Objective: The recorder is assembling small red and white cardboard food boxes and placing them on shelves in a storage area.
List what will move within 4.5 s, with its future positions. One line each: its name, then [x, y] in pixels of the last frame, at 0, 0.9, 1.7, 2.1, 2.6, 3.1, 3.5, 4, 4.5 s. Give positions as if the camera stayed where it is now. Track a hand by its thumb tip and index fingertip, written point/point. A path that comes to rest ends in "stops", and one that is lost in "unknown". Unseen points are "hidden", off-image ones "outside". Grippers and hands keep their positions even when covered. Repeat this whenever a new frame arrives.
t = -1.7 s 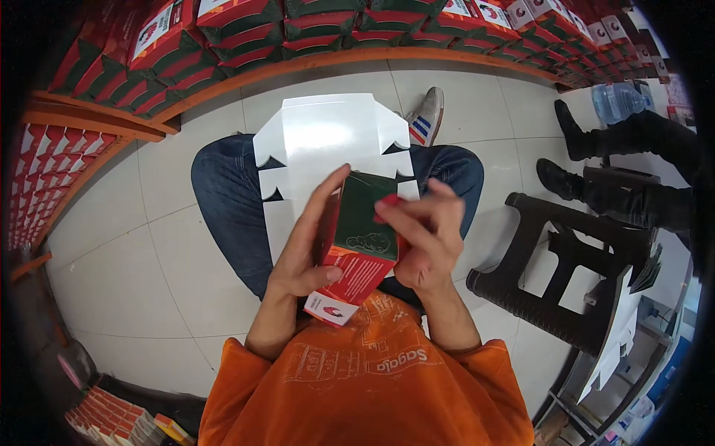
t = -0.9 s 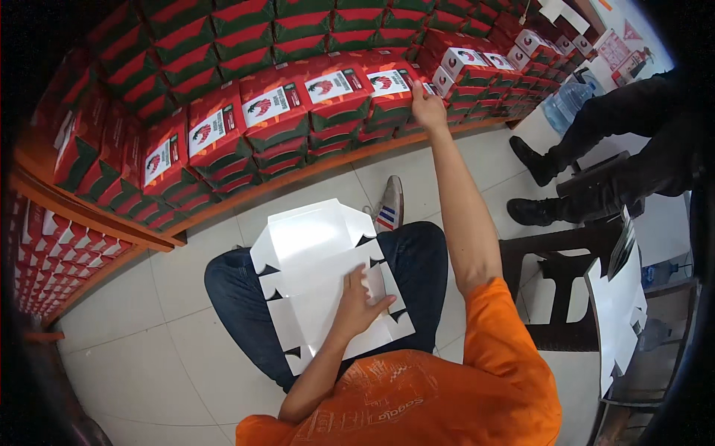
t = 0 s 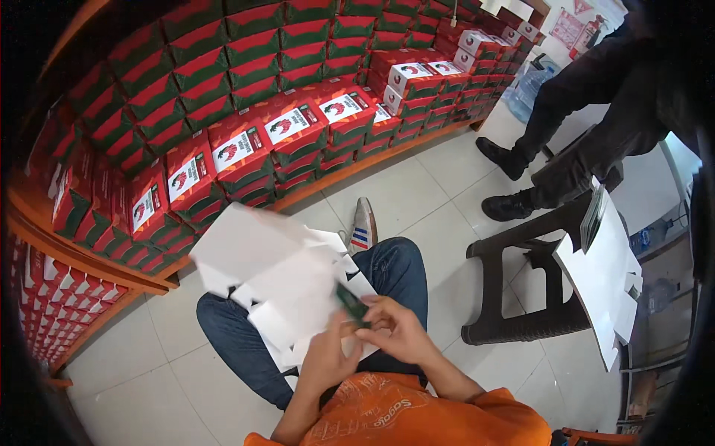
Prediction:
red and green cardboard food box: [285, 279] [308, 320] [283, 331] [301, 324] [286, 336] [297, 326] [297, 319] [335, 364] [345, 362]
left hand: [363, 341]/[349, 309] [296, 338]/[291, 348] [310, 363]/[307, 347] [320, 355]/[322, 353] [274, 327]/[283, 315] [308, 314]/[303, 300] [256, 360]/[288, 335] [305, 354]/[322, 329] [359, 402]/[329, 321]
right hand: [365, 327]/[374, 323] [332, 322]/[325, 310] [330, 352]/[316, 300] [337, 359]/[318, 342] [327, 360]/[318, 328] [342, 331]/[320, 311] [333, 330]/[314, 281] [342, 326]/[331, 287] [364, 391]/[323, 341]

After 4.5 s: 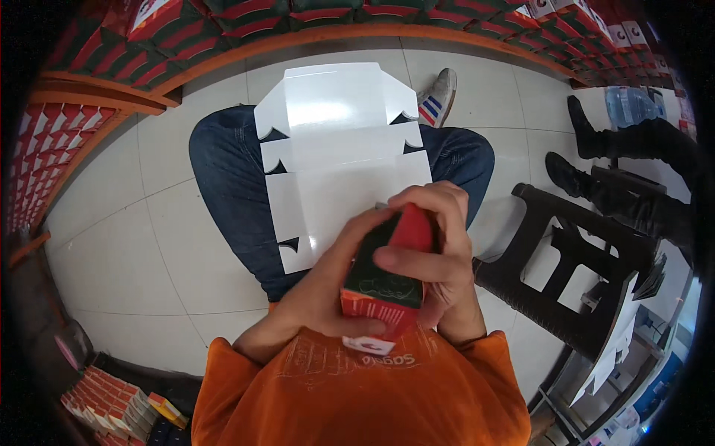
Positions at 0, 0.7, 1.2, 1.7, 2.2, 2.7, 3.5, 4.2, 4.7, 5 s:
red and green cardboard food box: [388, 279] [313, 230] [596, 49] outside outside stops
red and green cardboard food box: [341, 167] [341, 167] [341, 167] [377, 158] [371, 160] [337, 179] [442, 207] [308, 235] [269, 286] [208, 334]
left hand: [383, 338]/[380, 206] [238, 193]/[293, 175] [400, 171]/[372, 130] [406, 185]/[392, 171] [386, 183]/[387, 192] [297, 207]/[292, 163] [352, 220]/[340, 222] [337, 258]/[343, 223] [350, 251]/[351, 243] [359, 193]/[372, 180]
right hand: [414, 342]/[379, 245] [378, 256]/[385, 212] [601, 91]/[603, 114] [535, 0]/[524, 18] outside [416, 188]/[418, 115] [422, 184]/[432, 151] [380, 238]/[415, 144] [386, 267]/[380, 245] [392, 263]/[403, 230]

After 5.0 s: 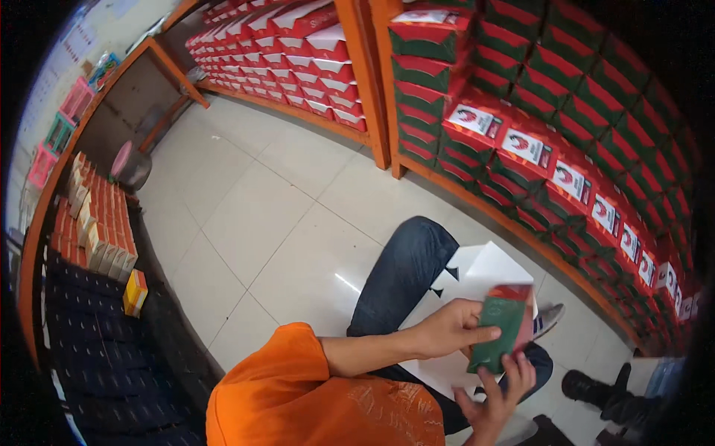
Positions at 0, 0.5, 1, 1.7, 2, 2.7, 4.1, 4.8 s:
red and green cardboard food box: [497, 329] [486, 342] [470, 349] [486, 348] [475, 344] [480, 99] stops
red and green cardboard food box: [475, 279] [475, 279] [475, 279] [475, 279] [475, 279] [466, 317] [477, 326] [474, 338]
left hand: [498, 336]/[504, 335] [481, 335]/[484, 337] [448, 374]/[468, 347] [467, 358]/[491, 321] [440, 339]/[489, 330] [499, 362]/[505, 340] [464, 363]/[467, 359] [450, 370]/[452, 361]
right hand: [474, 385]/[498, 370] [481, 364]/[497, 348] [464, 383]/[496, 338] [492, 371]/[495, 346] [510, 363]/[503, 349] [553, 185]/[548, 189] [516, 361]/[523, 351] [461, 390]/[497, 358]

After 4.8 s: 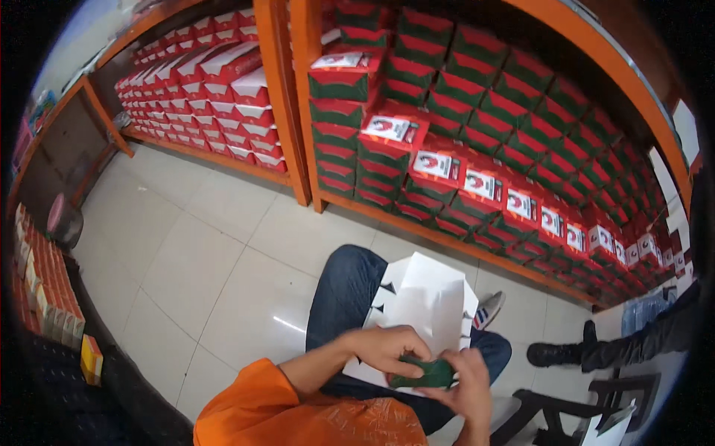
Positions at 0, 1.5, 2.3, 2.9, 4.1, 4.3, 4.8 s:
red and green cardboard food box: [425, 340] [428, 342] [419, 333] [430, 336] [446, 147] stops
red and green cardboard food box: hidden [437, 298] [437, 298] [437, 298] [412, 323] [416, 325] [432, 296]
left hand: [412, 370]/[410, 363] [423, 343]/[428, 334] [397, 358]/[402, 347] [399, 351]/[423, 319] [449, 360]/[446, 343] [437, 341]/[434, 347] [440, 379]/[450, 359]
right hand: [429, 386]/[451, 349] [434, 363]/[448, 335] [414, 374]/[427, 327] [443, 360]/[439, 330] [487, 172]/[484, 177] [489, 311]/[485, 316] [449, 373]/[462, 367]

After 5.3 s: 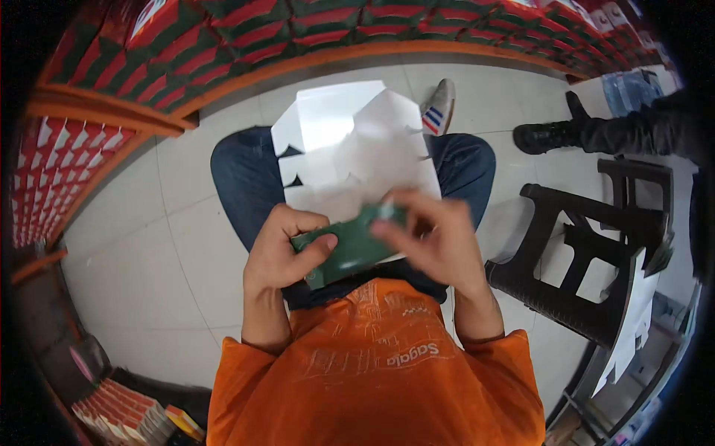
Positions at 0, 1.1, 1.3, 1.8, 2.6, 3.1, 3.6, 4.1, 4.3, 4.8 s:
red and green cardboard food box: [363, 206] [344, 213] [358, 195] [346, 222] [343, 193] [349, 224] [336, 231] [388, 245] outside outside
red and green cardboard food box: [330, 123] [330, 123] [330, 123] [330, 123] [330, 123] [330, 123] [330, 123] [330, 123] [330, 123] [349, 180]
left hand: [328, 229]/[314, 247] [355, 265]/[358, 261] [331, 213]/[338, 196] [349, 213]/[346, 183] [237, 237]/[252, 170] [326, 255]/[343, 162] [262, 271]/[287, 188] [325, 210]/[336, 191] [429, 179]/[398, 141] [372, 183]/[378, 185]
right hand: [380, 229]/[383, 202] [386, 276]/[371, 253] [370, 286]/[374, 263] [382, 236]/[377, 195] [423, 174]/[413, 153] [384, 243]/[380, 184] [394, 251]/[390, 204] [459, 210]/[443, 187] outside [447, 155]/[450, 162]

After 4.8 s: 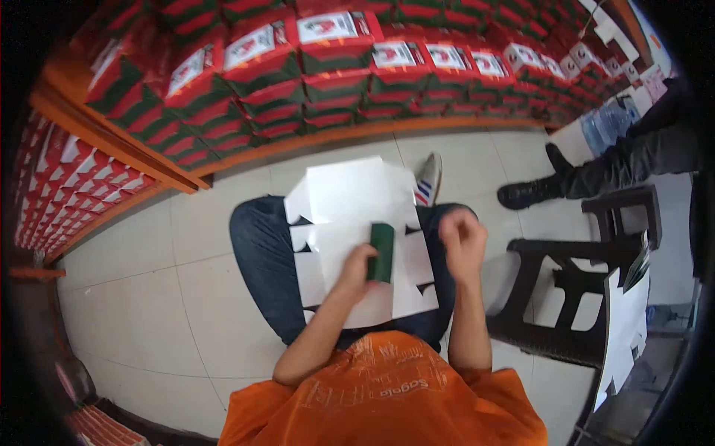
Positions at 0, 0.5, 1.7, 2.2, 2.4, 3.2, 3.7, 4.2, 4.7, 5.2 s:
red and green cardboard food box: [360, 245] [382, 213] [431, 267] [424, 260] [405, 212] [343, 268] [353, 267] [392, 313] [398, 350] [392, 335]
left hand: [375, 249]/[381, 251] [408, 292]/[402, 265] [366, 298]/[368, 290] [376, 292]/[376, 288] [361, 247]/[367, 233] [385, 243]/[386, 233] [310, 291]/[329, 255] [352, 307]/[366, 243] [363, 312]/[383, 269] [357, 327]/[350, 302]
right hand: [438, 224]/[441, 229] [415, 293]/[420, 277] [403, 293]/[410, 269] [398, 292]/[403, 269] [391, 302]/[399, 281] [413, 262]/[419, 232] [414, 264]/[419, 221] [385, 289]/[382, 252] [401, 268]/[386, 265] [418, 320]/[412, 309]

